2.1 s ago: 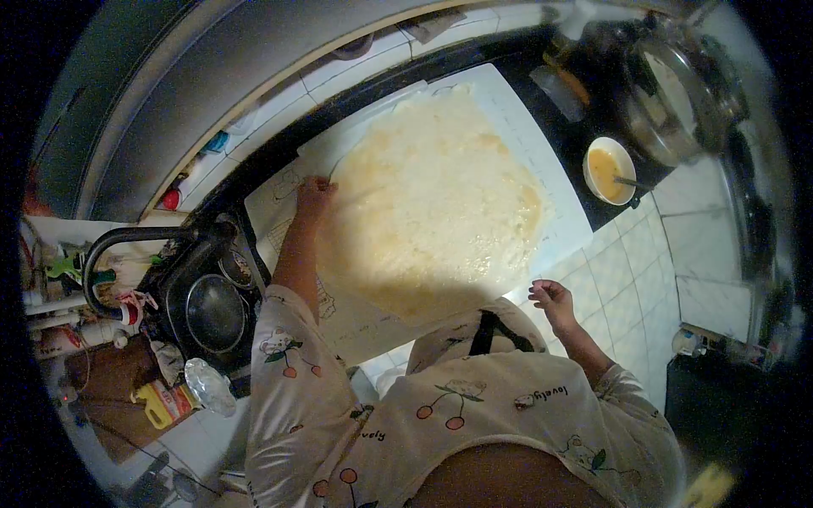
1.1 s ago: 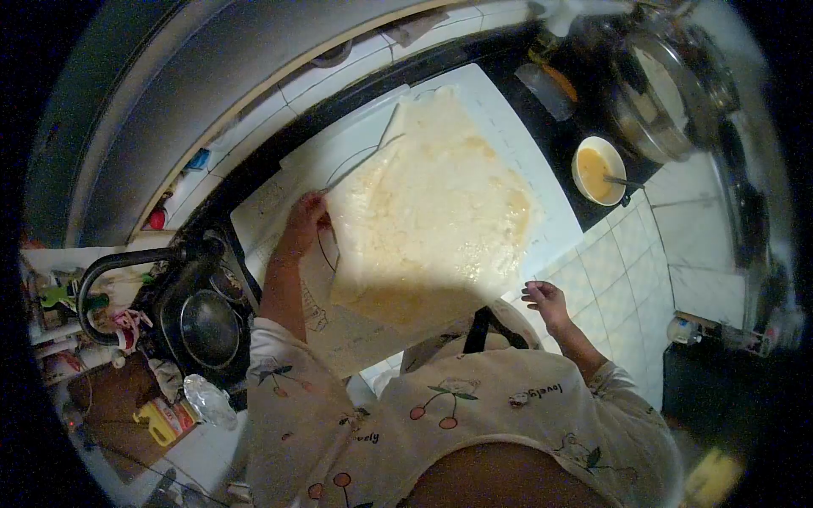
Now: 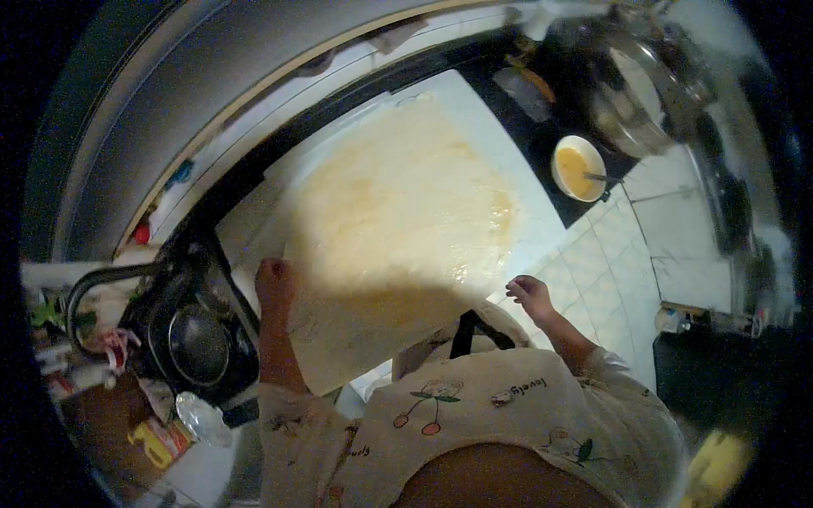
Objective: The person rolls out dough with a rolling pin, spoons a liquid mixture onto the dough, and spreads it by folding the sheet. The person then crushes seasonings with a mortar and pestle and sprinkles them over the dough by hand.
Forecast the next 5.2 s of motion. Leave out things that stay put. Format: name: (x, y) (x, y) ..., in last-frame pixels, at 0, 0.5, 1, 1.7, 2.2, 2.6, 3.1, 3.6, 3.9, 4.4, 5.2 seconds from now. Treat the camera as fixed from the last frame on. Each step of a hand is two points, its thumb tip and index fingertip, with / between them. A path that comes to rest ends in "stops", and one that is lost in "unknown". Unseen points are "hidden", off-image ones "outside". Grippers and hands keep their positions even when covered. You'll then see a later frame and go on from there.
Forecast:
rolled-out dough sheet: (396, 213) (396, 213) (411, 216) (458, 204) (458, 204) (458, 204) hidden hidden hidden hidden hidden
marble-patterned cabinet door: hidden hidden hidden (656, 168) (656, 168) (656, 168) (656, 168) (656, 168) (657, 170) (653, 167) (639, 160)
marble-patterned cabinet door: hidden hidden hidden (678, 226) (678, 226) (678, 226) (678, 226) (685, 220) (689, 223) (674, 183) (674, 183)
left hand: (288, 267)/(282, 267) (306, 283)/(305, 290) (323, 254)/(325, 254) (365, 263)/(362, 258) (614, 252)/(621, 240) (622, 222)/(620, 211) (670, 189)/(668, 183) (690, 194)/(686, 191) (683, 192)/(684, 185) (668, 193)/(669, 181) (649, 168)/(645, 162)
right hand: (510, 285)/(509, 286) (536, 303)/(533, 301) (581, 305)/(576, 304) (590, 317)/(588, 318) (634, 327)/(630, 330) (671, 277)/(669, 278) (693, 226)/(691, 228) (682, 196)/(686, 198) (678, 212)/(684, 210) (670, 199)/(669, 198) (679, 172)/(680, 173)

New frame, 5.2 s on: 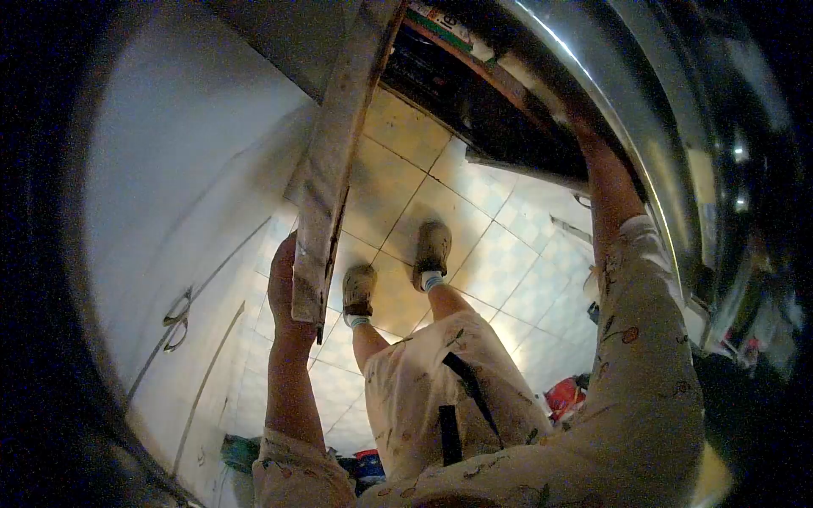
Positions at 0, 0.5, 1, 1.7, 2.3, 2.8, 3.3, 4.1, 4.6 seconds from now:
marble-patterned cabinet door: (337, 171) (355, 157) (359, 155) (377, 152) stops
marble-patterned cabinet door: (533, 171) (533, 171) (533, 171) (533, 171) (553, 158) (609, 251) (631, 298) (665, 343) (661, 328)
left hand: (315, 262)/(300, 238) (341, 270)/(326, 247) (355, 267)/(340, 246) (397, 315)/(383, 301) (598, 194)/(591, 169) (582, 247)/(577, 221) (365, 338)/(356, 317) (570, 280)/(565, 262) (590, 394)/(605, 377)
right hand: (570, 87)/(576, 81) (563, 83)/(568, 79) (562, 90)/(568, 86) (541, 96)/(547, 93) (587, 241)/(582, 233) (553, 242)/(548, 229) (607, 361)/(601, 361) (645, 412)/(640, 404) (640, 427)/(637, 422)

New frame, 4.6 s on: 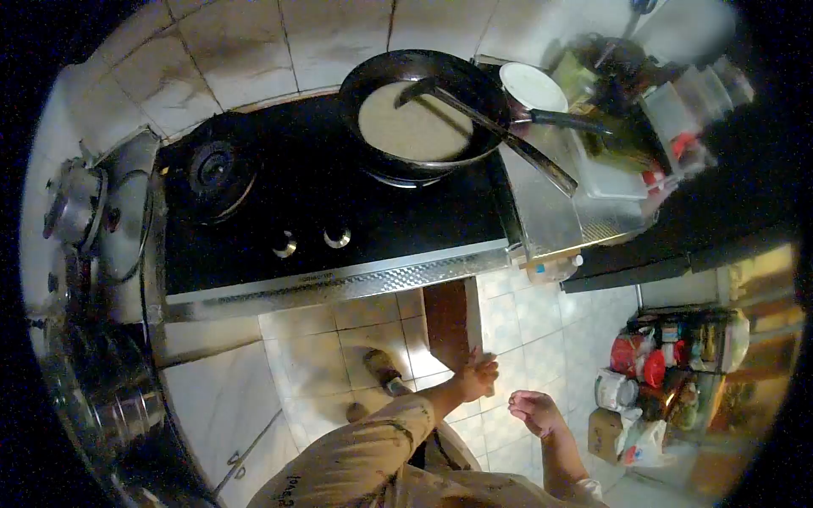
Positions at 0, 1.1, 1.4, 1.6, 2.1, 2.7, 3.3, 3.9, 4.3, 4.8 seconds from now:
marble-patterned cabinet door: (453, 324) outside outside hidden hidden hidden hidden hidden hidden hidden
left hand: (486, 396)/(493, 374) (319, 501)/(309, 500) outside outside outside outside outside outside stops
right hand: (516, 401)/(514, 398) (279, 462)/(280, 459) outside outside unknown

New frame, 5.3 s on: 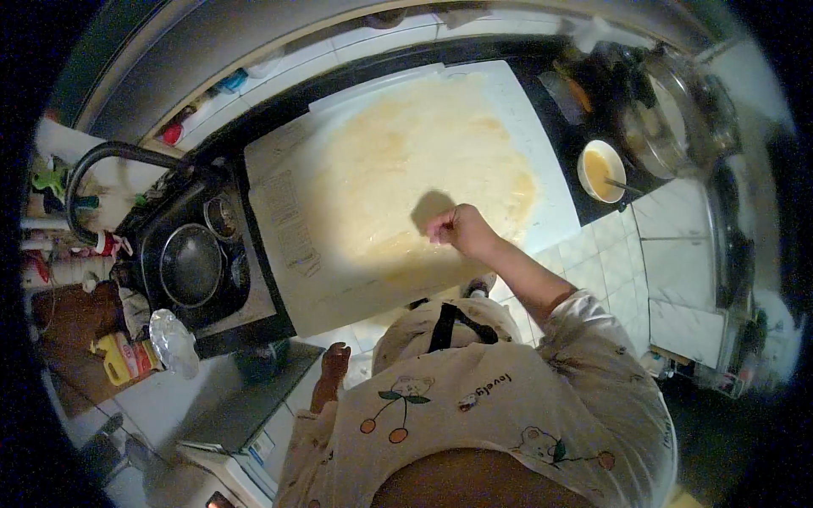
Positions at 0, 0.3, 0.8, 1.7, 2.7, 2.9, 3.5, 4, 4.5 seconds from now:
metal spoon: (617, 184) (617, 184) (617, 184) (617, 184) (624, 173) (623, 175) (598, 150) (450, 110) (451, 108)
left hand: (349, 349)/(343, 345) (350, 364)/(345, 360) (347, 360)/(346, 359) (304, 268)/(299, 262) (319, 247)/(325, 256) (311, 255)/(310, 259) (316, 255)/(306, 256) stops
right hand: (437, 230)/(429, 230) (408, 242)/(399, 240) (399, 247)/(392, 234) (609, 217)/(614, 216) (633, 191)/(632, 183) (632, 192)/(632, 187) (630, 162)/(619, 159) (463, 103)/(462, 116) (483, 99)/(469, 107)

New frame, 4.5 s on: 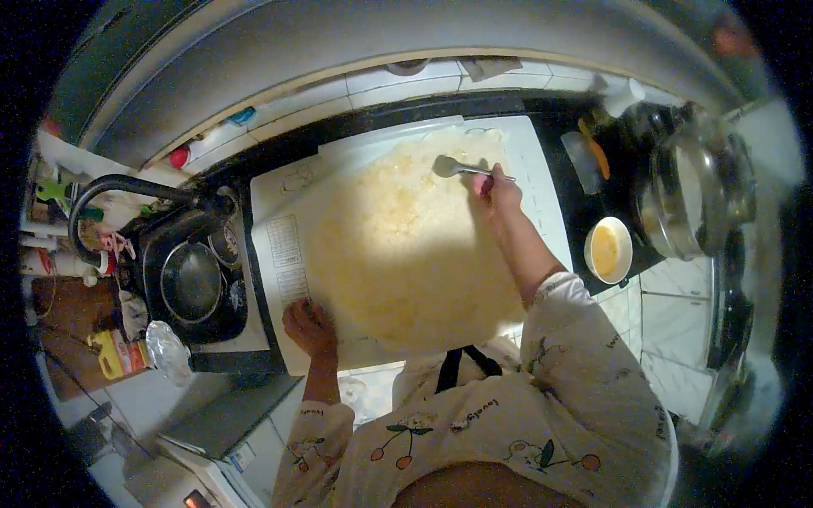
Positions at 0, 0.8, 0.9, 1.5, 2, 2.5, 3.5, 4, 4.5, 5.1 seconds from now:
metal spoon: (465, 169) (479, 164) (475, 168) (479, 158) (479, 166) (459, 165) (497, 172) (539, 242) (616, 275) (613, 281)
left hand: (315, 305)/(304, 302) (315, 305)/(303, 302) (315, 307)/(302, 303) (315, 306)/(302, 303) (316, 305)/(301, 302) (317, 305)/(303, 302) (318, 304)/(304, 301) (319, 306)/(311, 304) (331, 295)/(322, 298) (319, 283)/(315, 287)
right hand: (499, 164)/(483, 173) (515, 160)/(502, 169) (506, 158)/(494, 170) (506, 159)/(497, 165) (499, 168)/(490, 173) (481, 165)/(471, 170) (522, 170)/(514, 176) (571, 258)/(559, 255) (627, 284)/(627, 277) (585, 316)/(597, 305)

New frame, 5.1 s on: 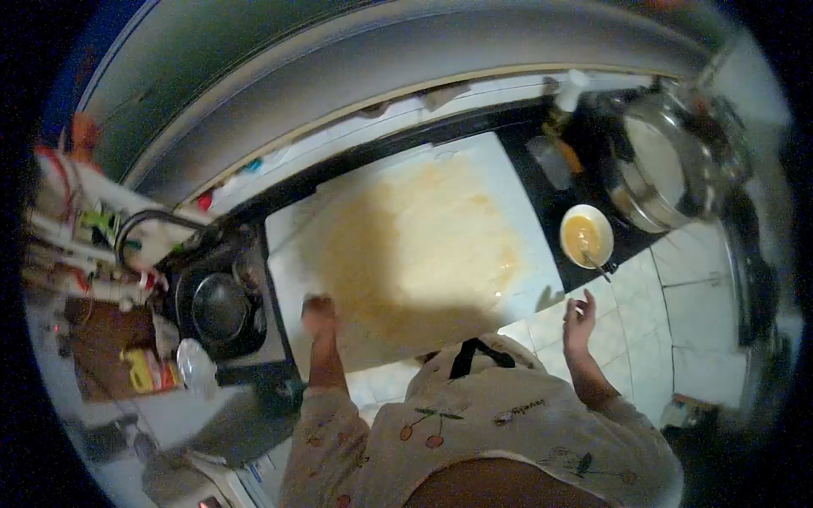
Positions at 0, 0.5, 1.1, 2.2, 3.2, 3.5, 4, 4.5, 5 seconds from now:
dark brown mortar: (372, 110) (372, 110) (372, 110) (372, 110) (383, 135) (424, 152) (480, 175) (538, 154) (545, 146)
wooden pestle: hidden hidden hidden hidden hidden (422, 125) (479, 138) (546, 126) (547, 117)
oil spray bottle with white top: (564, 103) (564, 103) (564, 103) (564, 103) (564, 103) (564, 103) (572, 110) (570, 86) (571, 82)
left hand: (326, 299)/(324, 303) (319, 288)/(317, 288) (411, 316)/(411, 321) (421, 247)/(382, 226) (405, 129)/(388, 114) (433, 167)/(399, 133) (493, 199)/(457, 152) (542, 175)/(521, 131) (549, 137)/(529, 105)
right hand: (571, 302)/(583, 291) (585, 351)/(593, 345) (646, 333)/(648, 329) (638, 314)/(641, 307) (498, 285)/(502, 267) (522, 258)/(531, 232) (562, 107)/(572, 112) (561, 92)/(576, 96) (566, 118)/(573, 116)

